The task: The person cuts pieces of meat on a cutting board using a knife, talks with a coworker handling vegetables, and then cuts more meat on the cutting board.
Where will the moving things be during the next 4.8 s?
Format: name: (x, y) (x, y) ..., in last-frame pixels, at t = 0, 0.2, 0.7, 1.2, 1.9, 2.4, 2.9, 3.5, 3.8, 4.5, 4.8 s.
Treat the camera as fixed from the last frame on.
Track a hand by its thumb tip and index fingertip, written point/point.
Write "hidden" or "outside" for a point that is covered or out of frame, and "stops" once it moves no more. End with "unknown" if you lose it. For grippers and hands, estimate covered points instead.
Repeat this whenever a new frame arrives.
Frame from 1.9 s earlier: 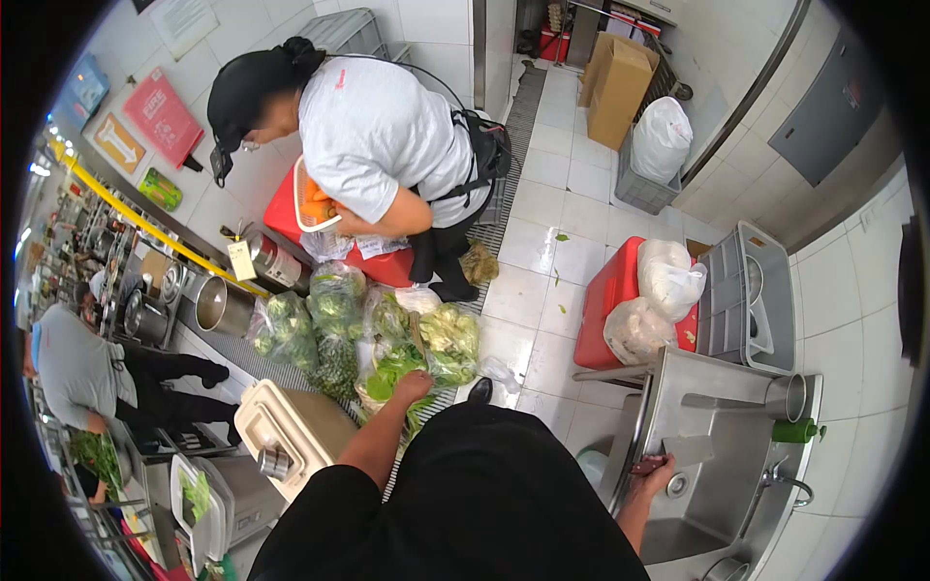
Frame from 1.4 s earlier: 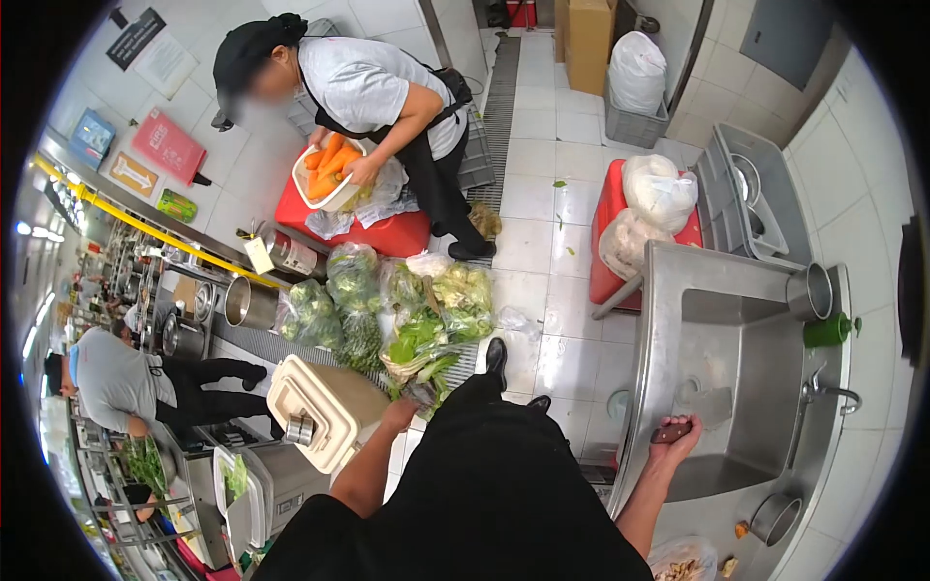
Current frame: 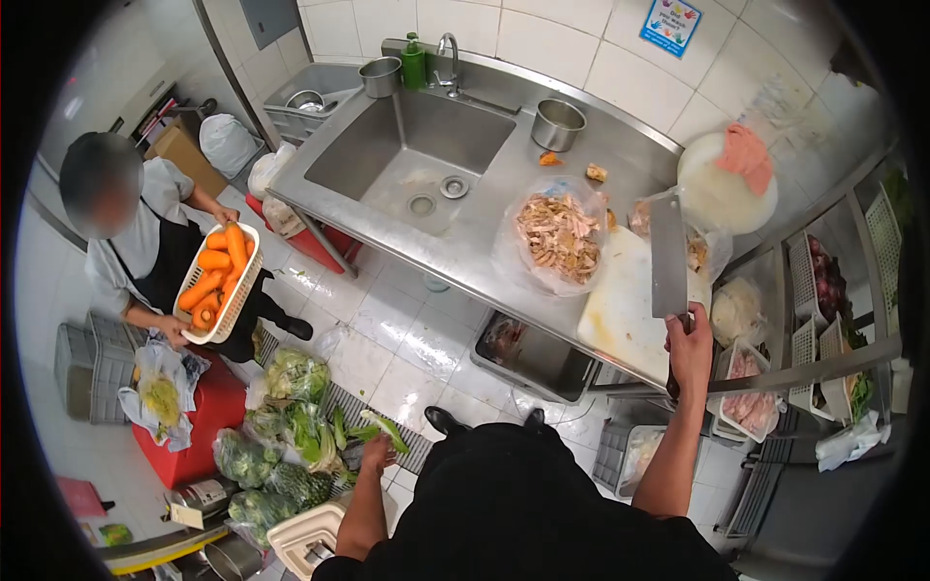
steel cleaver: (668, 264) (678, 297) (721, 396) (705, 370) (706, 361) (713, 347) (705, 343) (712, 355) (727, 384) (723, 370) (720, 370)
left hand: (388, 430)/(390, 432) (406, 432)/(406, 432) (545, 426)/(539, 420) (608, 337)/(599, 321) (627, 265)/(619, 246) (638, 331)/(636, 319) (661, 323)/(661, 312) (661, 330)/(658, 307) (659, 333)/(660, 313) stops
right hand: (671, 313)/(675, 308) (687, 345)/(690, 327) (721, 434)/(724, 419) (711, 408)/(712, 388) (718, 395)/(715, 378) (722, 381)/(720, 366) (707, 377)/(707, 376) (702, 384)/(701, 384) (715, 413)/(716, 410) (713, 403)/(711, 400) (711, 403)/(710, 404)

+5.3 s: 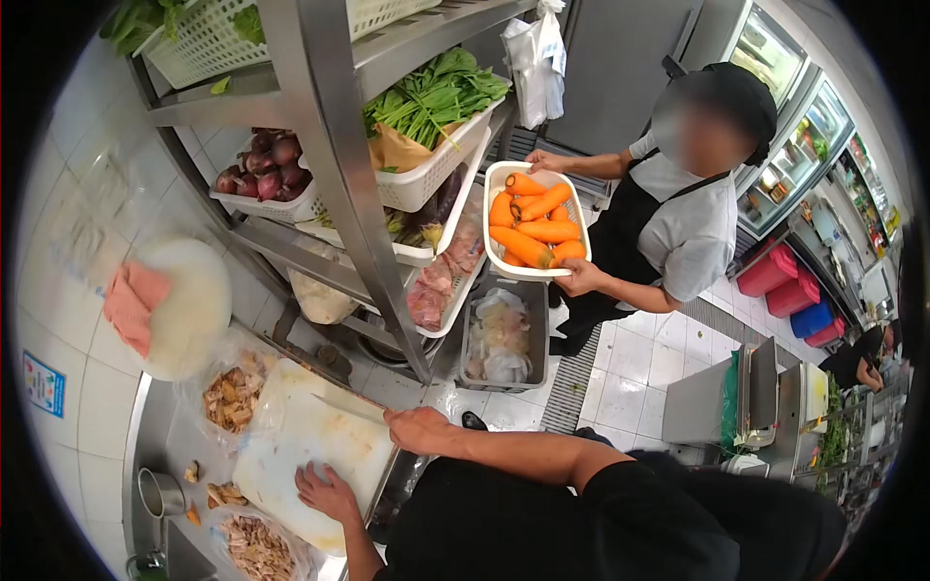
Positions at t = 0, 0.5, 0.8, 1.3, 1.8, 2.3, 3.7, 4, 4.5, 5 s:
left hand: (325, 465)/(308, 463) (325, 466)/(308, 464) (325, 465)/(307, 463) (325, 466)/(308, 464) (324, 467)/(308, 464) (233, 391)/(225, 383) (245, 391)/(232, 382) (247, 390)/(228, 389) (251, 407)/(237, 400) (236, 401)/(231, 397)

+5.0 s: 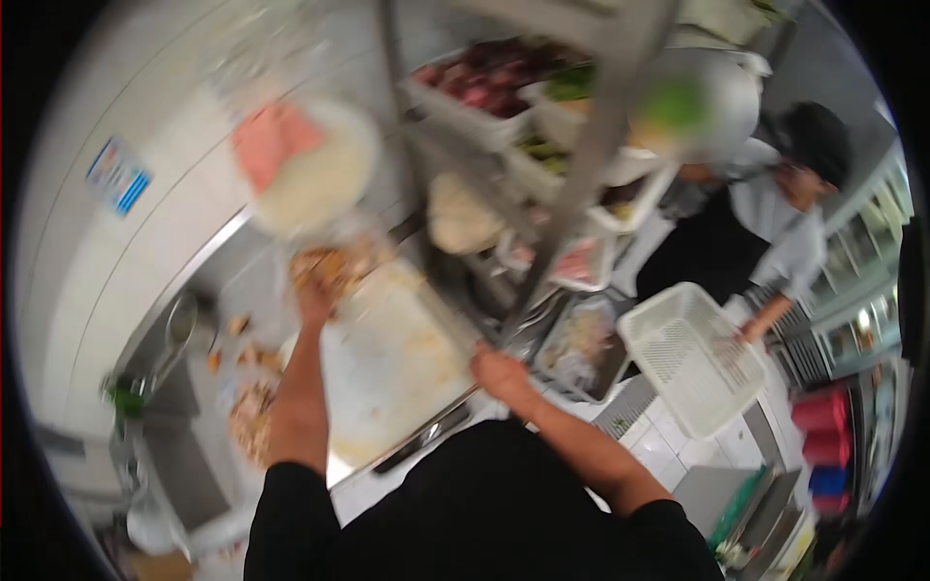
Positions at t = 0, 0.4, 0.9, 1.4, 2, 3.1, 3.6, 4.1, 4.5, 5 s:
left hand: (327, 279)/(322, 273) (328, 308)/(316, 286) (354, 284)/(339, 263) (363, 267)/(355, 257) (334, 264)/(330, 243) (375, 244)/(369, 244) (367, 252)/(365, 240) (363, 267)/(353, 250) (353, 274)/(346, 261) (332, 265)/(319, 253)

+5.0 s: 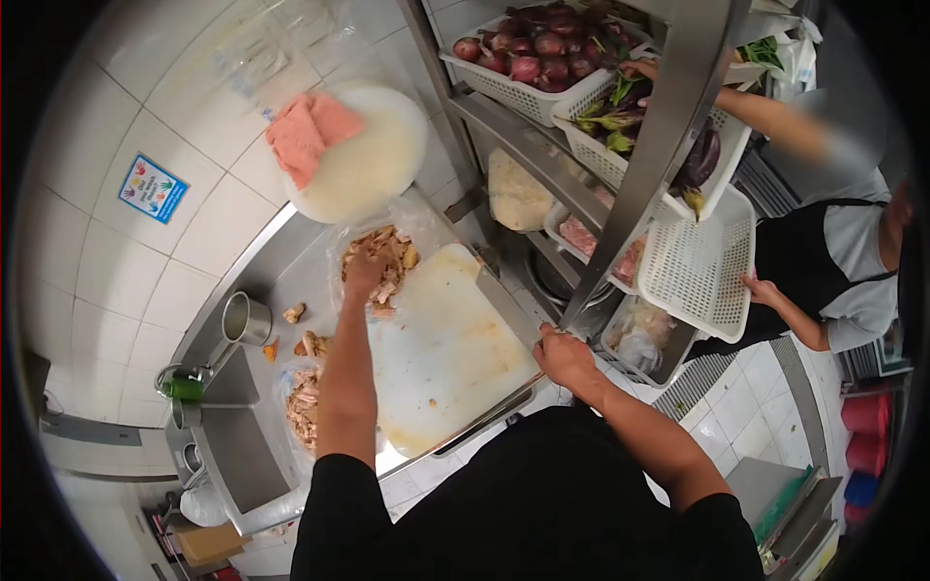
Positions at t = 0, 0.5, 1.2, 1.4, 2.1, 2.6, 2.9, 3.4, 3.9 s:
pinkish piece of cooked meat: hidden hidden hidden (358, 281) (450, 337) (454, 367) (470, 369) (501, 362) (501, 362)
small scrap of cooked meat: (382, 308) (387, 295) (388, 317) (388, 317) (399, 318) (391, 324) (391, 324) (394, 322) (383, 317)
left hand: (387, 252)/(372, 239) (394, 299)/(388, 281) (346, 265)/(342, 270) (358, 264)/(356, 264) (404, 310)/(383, 296) (461, 363)/(457, 350) (462, 376)/(465, 359) (399, 327)/(388, 314) (442, 370)/(439, 357)

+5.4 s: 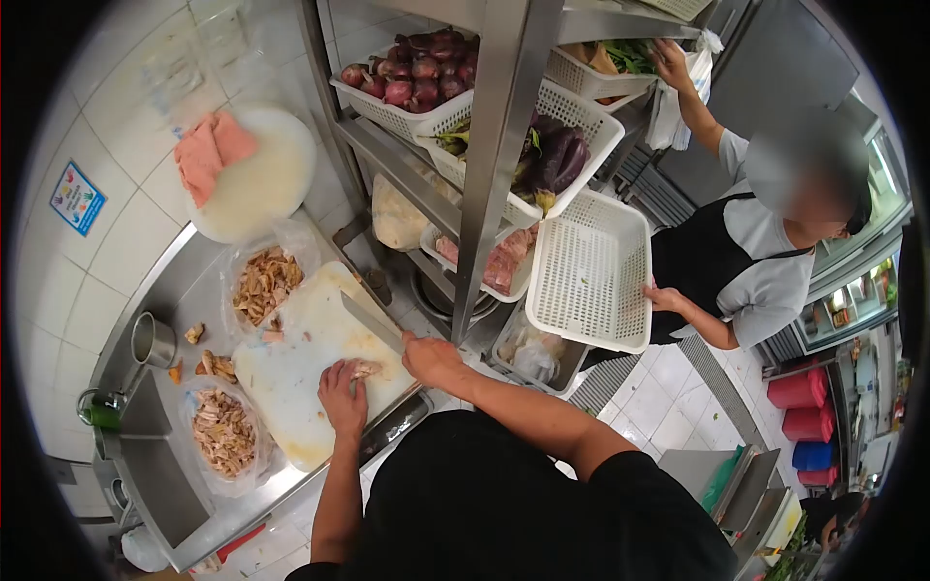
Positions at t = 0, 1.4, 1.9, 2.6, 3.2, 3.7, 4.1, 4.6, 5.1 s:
steel cleaver: (373, 324) (369, 337) (347, 334) (357, 349) (358, 349) (361, 350) (344, 340) (344, 322) (338, 331)
left hand: (360, 379)/(353, 360) (376, 380)/(371, 370) (374, 379)/(370, 371) (374, 380)/(369, 371) (377, 378)/(374, 369) (367, 390)/(362, 378) (203, 419)/(181, 419) (170, 514)/(170, 546) (197, 566)/outside
right hand: (415, 351)/(414, 342) (406, 360)/(413, 349) (391, 359)/(400, 350) (397, 367)/(405, 358) (404, 366)/(404, 357) (404, 367)/(406, 357) (382, 361)/(390, 347) (378, 331)/(379, 317) (375, 335)/(375, 323)

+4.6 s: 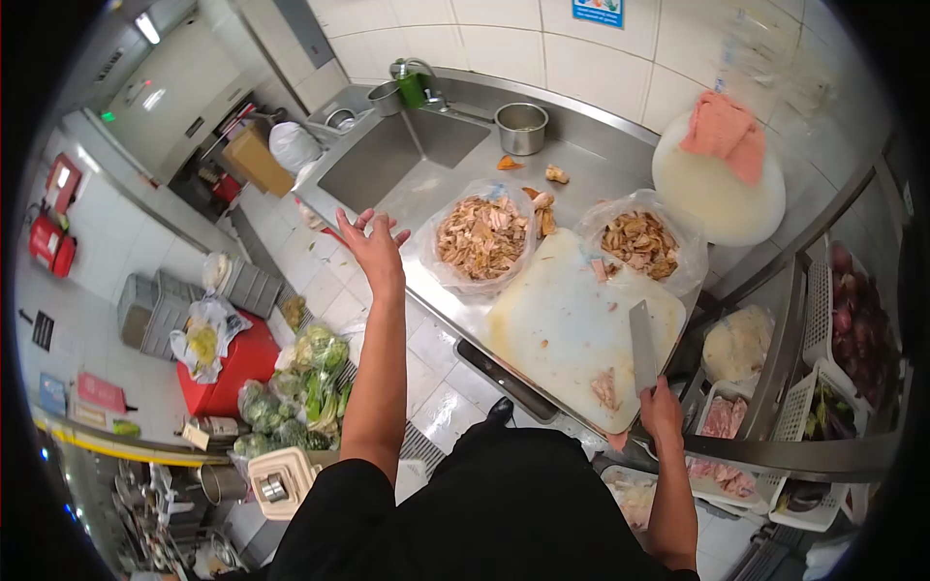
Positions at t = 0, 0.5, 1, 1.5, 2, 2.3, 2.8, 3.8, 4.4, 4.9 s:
left hand: (384, 209)/(339, 208) (337, 251)/(294, 265) (383, 280)/(348, 289) (387, 309)/(366, 324) (359, 277)/(341, 293) (354, 261)/(329, 272) (361, 214)/(337, 215) (558, 340)/(554, 320) (452, 188)/(397, 166) (587, 367)/(595, 353)

